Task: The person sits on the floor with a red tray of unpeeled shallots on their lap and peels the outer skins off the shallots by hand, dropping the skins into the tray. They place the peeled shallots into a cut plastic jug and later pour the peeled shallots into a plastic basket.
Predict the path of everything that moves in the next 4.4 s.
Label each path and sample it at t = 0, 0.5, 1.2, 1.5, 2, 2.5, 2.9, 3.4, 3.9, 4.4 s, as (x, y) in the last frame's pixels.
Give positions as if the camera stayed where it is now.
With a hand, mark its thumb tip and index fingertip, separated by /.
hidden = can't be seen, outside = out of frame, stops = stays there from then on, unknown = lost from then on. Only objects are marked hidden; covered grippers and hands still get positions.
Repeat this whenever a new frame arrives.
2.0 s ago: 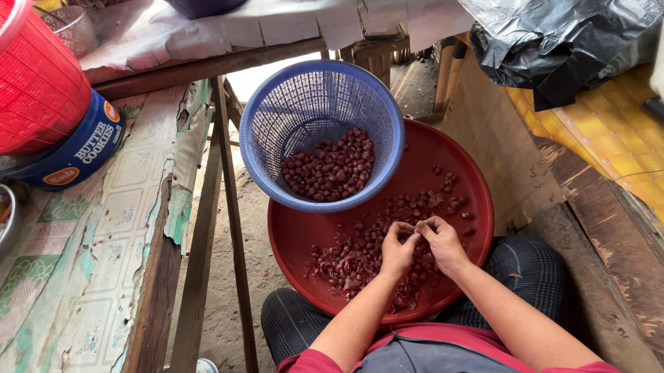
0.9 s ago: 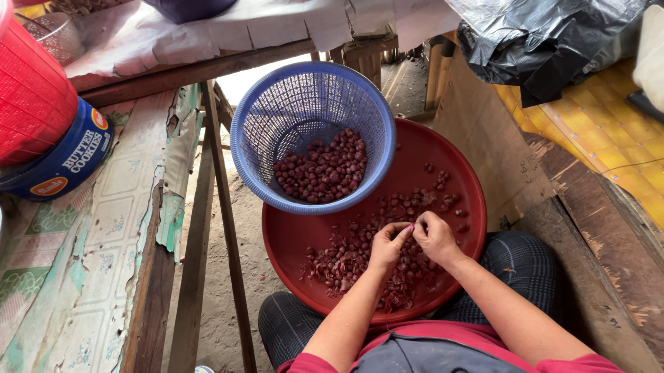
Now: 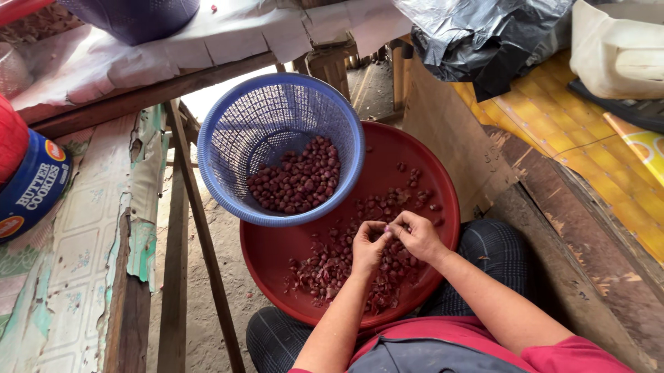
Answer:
left hand: (392, 230)/(386, 224) (392, 227)/(387, 222) (398, 237)/(396, 227) (392, 236)/(394, 224) (397, 232)/(397, 225) (384, 226)/(383, 227) (392, 229)/(391, 227) (383, 227)/(386, 231) (394, 235)/(392, 230) (404, 238)/(401, 220)
right hand: (391, 227)/(393, 229) (396, 226)/(399, 225) (398, 226)/(403, 226) (412, 219)/(413, 220) (398, 226)/(403, 228) (391, 237)/(395, 233) (399, 224)/(400, 228) (389, 236)/(393, 237) (405, 219)/(405, 229) (400, 223)/(387, 230)

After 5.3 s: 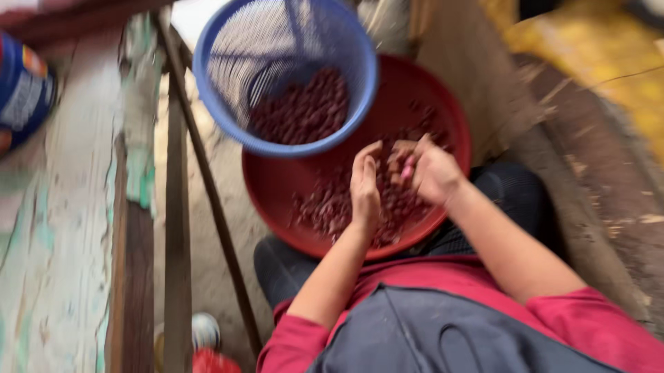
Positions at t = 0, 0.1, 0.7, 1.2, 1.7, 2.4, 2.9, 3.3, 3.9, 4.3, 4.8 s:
small red shallot: (408, 171) (401, 159) hidden hidden hidden hidden hidden hidden hidden hidden hidden
left hand: (368, 160)/(377, 147) (349, 158)/(362, 142) (351, 157)/(370, 146) (360, 160)/(376, 158) (365, 162)/(379, 161) (420, 205)/(422, 199) (417, 186)/(416, 175) (400, 181)/(403, 184) (366, 160)/(377, 157) (379, 168)/(382, 164) (424, 207)/(427, 202)
right hand: (420, 136)/(396, 148) (429, 119)/(394, 135) (439, 92)/(440, 87) (423, 158)/(418, 146) (417, 168)/(419, 155) (445, 197)/(441, 188) (428, 181)/(423, 181) (406, 183)/(403, 178) (427, 148)/(425, 135) (414, 155)/(415, 142) (459, 154)/(456, 145)

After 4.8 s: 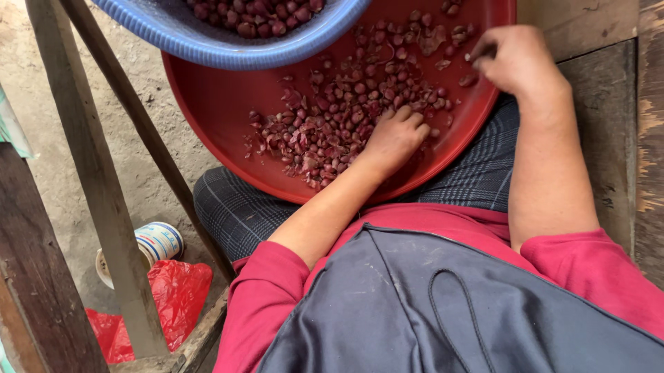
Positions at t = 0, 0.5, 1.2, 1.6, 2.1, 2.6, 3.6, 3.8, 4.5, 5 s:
handful of red shallots: hidden hidden (385, 106) (384, 99) (399, 119) (392, 95) (384, 110) (388, 108) (398, 107) (395, 106)
left hand: (417, 135)/(422, 129) (397, 103)/(393, 98) (379, 103)/(393, 93) (379, 96)/(389, 87) (398, 81)/(400, 109) (392, 71)/(397, 62) (382, 91)/(387, 86) (378, 85)/(388, 82) (386, 88)/(403, 96) (391, 93)/(400, 98)
right hand: (475, 65)/(475, 50) (473, 69)/(473, 53) (458, 32)/(456, 23) (454, 9)/outside outside (414, 58)/(419, 40) outside (481, 26)/(474, 20) (410, 79)/(408, 84) (401, 94)/(400, 93)

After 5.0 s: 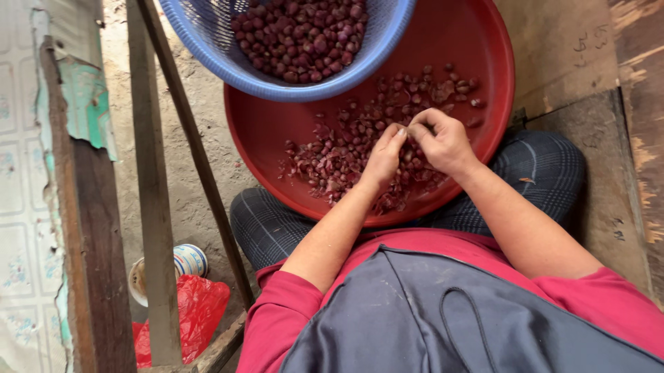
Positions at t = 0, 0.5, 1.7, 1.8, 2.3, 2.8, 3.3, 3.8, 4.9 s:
blue plastic basket: (288, 33) (288, 33) (288, 33) (288, 33) (288, 33) (288, 33) (288, 33) outside outside
small red shallot: hidden hidden hidden hidden (407, 127) (399, 144) hidden hidden hidden
left hand: (405, 130)/(413, 135) (391, 95)/(400, 99) (363, 108)/(379, 104) (363, 110)/(378, 107) (407, 134)/(404, 122) (397, 138)/(395, 141) (321, 100)/(302, 91) (314, 79)/(304, 72) (115, 179)/(104, 136)
right hand: (412, 129)/(412, 128) (399, 91)/(397, 109) (509, 50)/(504, 43) (489, 64)/(491, 58) (409, 124)/(414, 124) (395, 149)/(396, 147) (415, 97)/(417, 69) (383, 30)/(391, 15) (75, 127)/(23, 75)

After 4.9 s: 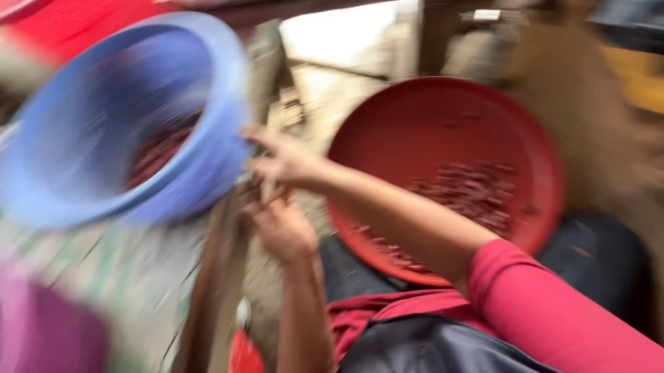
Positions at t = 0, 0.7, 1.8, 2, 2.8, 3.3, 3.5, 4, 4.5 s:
blue plastic basket: (130, 122) (168, 155) stops
cut white plastic jug: hidden outside (561, 177) (534, 188) (461, 175) (441, 184) (441, 176) (431, 191) (433, 201)
left hand: (257, 199)/(256, 172) (507, 172)/(534, 169) (404, 201)/(392, 190) (412, 203)/(398, 195) (429, 192)/(405, 181) (397, 188)/(389, 172) (390, 174)/(389, 159) (381, 174)/(382, 161) (379, 181)/(380, 168)
right hand: (246, 162)/(234, 129) outside (571, 169)/(596, 158) (558, 170)/(573, 162) (493, 190)/(486, 194) (490, 201)/(478, 204) (488, 194)/(476, 200) (476, 204)/(472, 199) (479, 212)/(474, 206)

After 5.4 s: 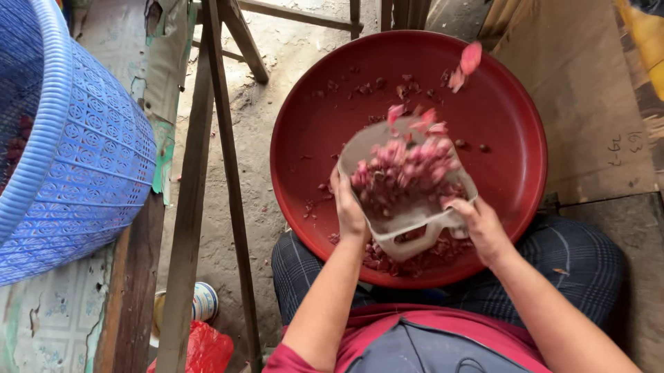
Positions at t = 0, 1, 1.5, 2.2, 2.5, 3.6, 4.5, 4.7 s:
cut white plastic jug: (407, 186) (407, 192) (406, 192) (415, 154) (411, 193) (413, 188) (411, 188) hidden
left hand: (341, 170)/(343, 150) (346, 174)/(348, 158) (344, 177)/(348, 162) (341, 173)/(341, 149) (355, 184)/(350, 169) (360, 191)/(354, 172) (363, 194)/(357, 175) unknown
right hand: (456, 200)/(455, 183) (458, 199)/(452, 191) (456, 200)/(448, 188) (477, 204)/(473, 167) (461, 213)/(457, 201) (485, 119)/(492, 124) (463, 180)/(461, 175) (460, 162)/(468, 161)

